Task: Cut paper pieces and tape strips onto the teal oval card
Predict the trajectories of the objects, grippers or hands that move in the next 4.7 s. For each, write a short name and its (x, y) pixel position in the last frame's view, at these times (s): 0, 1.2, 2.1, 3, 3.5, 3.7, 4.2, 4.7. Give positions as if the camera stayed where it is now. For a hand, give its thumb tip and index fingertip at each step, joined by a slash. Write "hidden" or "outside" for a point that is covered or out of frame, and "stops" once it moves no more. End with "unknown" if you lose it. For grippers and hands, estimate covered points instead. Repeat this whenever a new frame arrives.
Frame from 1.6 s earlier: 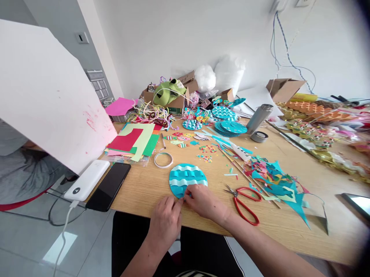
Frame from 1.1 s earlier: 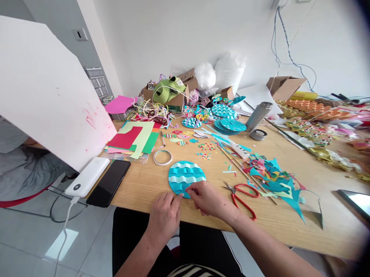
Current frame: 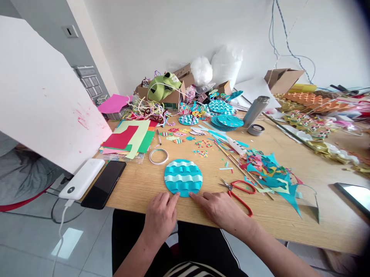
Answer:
white tape roll: (158, 156) (158, 156) (160, 156) (192, 135) (190, 143) (188, 143) (187, 147) (176, 142)
left hand: (170, 204)/(180, 193) (170, 205)/(181, 193) (160, 163)/(161, 160) (191, 144)/(194, 145) (192, 152)/(195, 152) (191, 151)/(193, 152) (189, 148)/(193, 145) (179, 142)/(180, 139)
right hand: (205, 202)/(192, 195) (212, 196)/(201, 187) (225, 192)/(218, 181) (209, 142)/(204, 139) (204, 147)/(202, 150) (203, 148)/(203, 152) (207, 146)/(203, 143) (238, 195)/(235, 189)

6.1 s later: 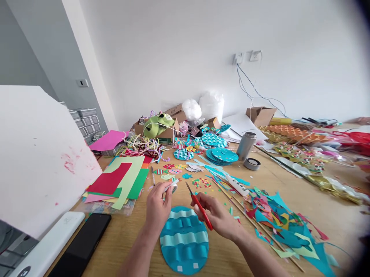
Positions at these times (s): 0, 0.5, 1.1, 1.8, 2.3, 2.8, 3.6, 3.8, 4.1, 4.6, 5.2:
white tape roll: (170, 187) (177, 195) (178, 196) (178, 196) (179, 196) (178, 196) (176, 193) (171, 190) (172, 187) (172, 189) (174, 190)
red-handled scissors: (199, 208) (199, 214) (200, 213) (200, 213) (201, 212) (200, 212) (201, 209) (198, 209) (194, 212) (191, 213) (194, 218)
small white tape piece: hidden hidden hidden hidden hidden hidden (193, 186) (189, 189) (181, 194) (177, 200) (179, 201)
left hand: (172, 188)/(174, 185) (180, 195)/(183, 192) (182, 196)/(185, 193) (182, 196)/(185, 193) (183, 197)/(186, 194) (183, 196)/(185, 194) (178, 191)/(178, 184) (173, 187)/(167, 174) (176, 191)/(172, 175) (177, 196)/(172, 182) (179, 196)/(174, 183)
right hand: (191, 208)/(194, 211) (188, 217)/(196, 218) (189, 213)/(198, 218) (189, 211)/(197, 218) (189, 211)/(198, 218) (189, 210)/(198, 217) (196, 205)/(203, 210) (194, 207)/(200, 207) (190, 211)/(196, 207) (192, 210)/(195, 212) (191, 219)/(195, 215)

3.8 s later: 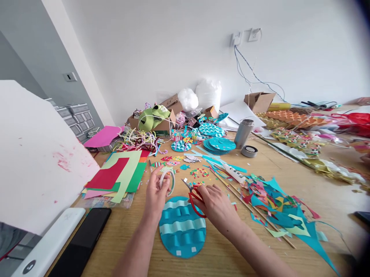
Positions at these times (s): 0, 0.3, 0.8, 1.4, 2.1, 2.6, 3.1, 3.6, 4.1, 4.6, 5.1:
red-handled scissors: (195, 199) (191, 201) (189, 202) (191, 207) (243, 248) (244, 253) stops
small white tape piece: (186, 180) (178, 185) (173, 191) (175, 192) hidden hidden hidden (200, 213) stops
left hand: (169, 179)/(163, 167) (173, 182)/(168, 168) (173, 187)/(168, 174) (176, 187)/(170, 175) (176, 185)/(170, 174) (179, 187)/(173, 174) (178, 185)/(174, 172) (173, 181)/(169, 170) stops
right hand: (191, 197)/(197, 196) (187, 200)/(193, 197) (189, 200)/(192, 201) (188, 208)/(192, 204) (248, 249)/(251, 245) (189, 192)/(189, 196) (187, 190)/(187, 196) (200, 212)/(203, 219) (200, 214)/(204, 221) stops

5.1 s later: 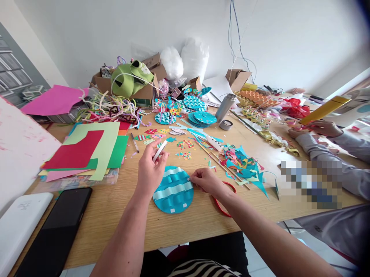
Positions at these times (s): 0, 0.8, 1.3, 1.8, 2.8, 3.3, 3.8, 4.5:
white tape roll: (160, 151) (159, 150) (158, 150) (158, 150) (158, 151) (164, 150) (170, 148) (178, 158)
red-handled scissors: (223, 197) (223, 197) (223, 197) (223, 197) (223, 197) (220, 197) (227, 186) (202, 152)
left hand: (167, 154)/(162, 141) (159, 159)/(160, 142) (159, 157)/(159, 140) (159, 157)/(160, 140) (162, 154)/(159, 140) (165, 151)/(164, 140) (175, 155)/(165, 139) (188, 166)/(186, 149)
right hand: (190, 179)/(194, 183) (189, 180)/(193, 184) (188, 181)/(194, 183) (188, 180)/(195, 182) (186, 178)/(198, 181) (217, 196)/(215, 192) (226, 183)/(225, 185) (192, 150)/(199, 151)

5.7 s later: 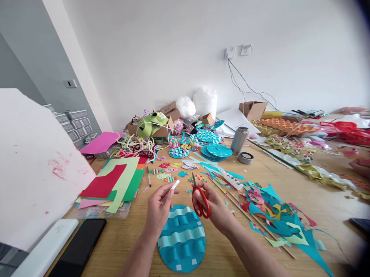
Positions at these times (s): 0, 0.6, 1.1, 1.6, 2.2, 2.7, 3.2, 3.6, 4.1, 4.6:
white tape roll: (172, 189) (176, 189) (178, 190) (181, 195) (181, 196) (181, 196) (181, 196) (181, 196) (181, 195) (172, 185)
red-handled scissors: (199, 198) (200, 211) (203, 208) (202, 210) (202, 210) (204, 210) (203, 210) (203, 210) (202, 208) (194, 215)
small white tape piece: hidden hidden hidden hidden hidden hidden hidden (189, 189) (189, 188) (181, 201)
left hand: (174, 189)/(175, 184) (178, 192)/(178, 186) (179, 193)/(179, 187) (184, 196)/(185, 191) (184, 197)/(186, 191) (184, 198)/(186, 192) (185, 198)/(186, 192) (184, 198)/(186, 191) (184, 197)/(184, 190) (177, 197)/(179, 199)
right hand: (196, 188)/(194, 189) (185, 209)/(193, 200) (185, 206)/(193, 200) (184, 209)/(190, 202) (184, 208)/(189, 202) (184, 207)/(192, 203) (184, 207)/(191, 203) (184, 206)/(194, 203) (187, 202)/(195, 199) (187, 209)/(192, 210)

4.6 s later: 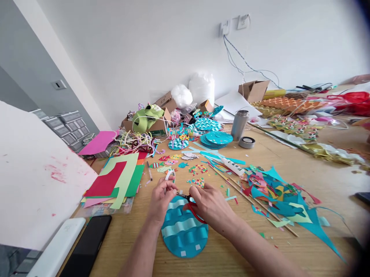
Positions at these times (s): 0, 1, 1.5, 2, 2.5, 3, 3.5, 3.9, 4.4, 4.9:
teal oval card with wavy strips: (184, 227) (184, 227) (184, 227) (184, 227) (184, 227) (184, 227) (184, 227) (187, 225) (190, 222) (182, 208)
white tape roll: (170, 178) (167, 183) (164, 178) (165, 178) (167, 179) (158, 181) (143, 202) stops
red-handled scissors: (192, 206) (221, 204) (215, 223) stops
small white tape piece: hidden (200, 212) (200, 212) (200, 212) (200, 212) (200, 212) (200, 212) (202, 209) (203, 203) hidden
small white tape piece: (181, 192) (170, 185) (173, 187) (174, 186) (182, 192) (191, 200) (202, 208) (205, 202) (207, 196) hidden
left hand: (176, 189)/(178, 191) (168, 186)/(170, 185) (171, 187)/(173, 188) (174, 188)/(175, 189) (175, 191)/(180, 189) (161, 188)/(168, 179) (154, 209)/(160, 196) (162, 212)/(162, 205) (169, 214)/(172, 208) (164, 209)/(165, 202)
right hand: (187, 200)/(192, 200) (225, 191)/(223, 189) (202, 187)/(201, 190) (178, 185)/(179, 188) (185, 187)/(184, 193) (193, 195)/(193, 200) (204, 209)/(207, 214) (207, 205)/(209, 209) (209, 198)/(210, 202) (181, 222)/(180, 229)

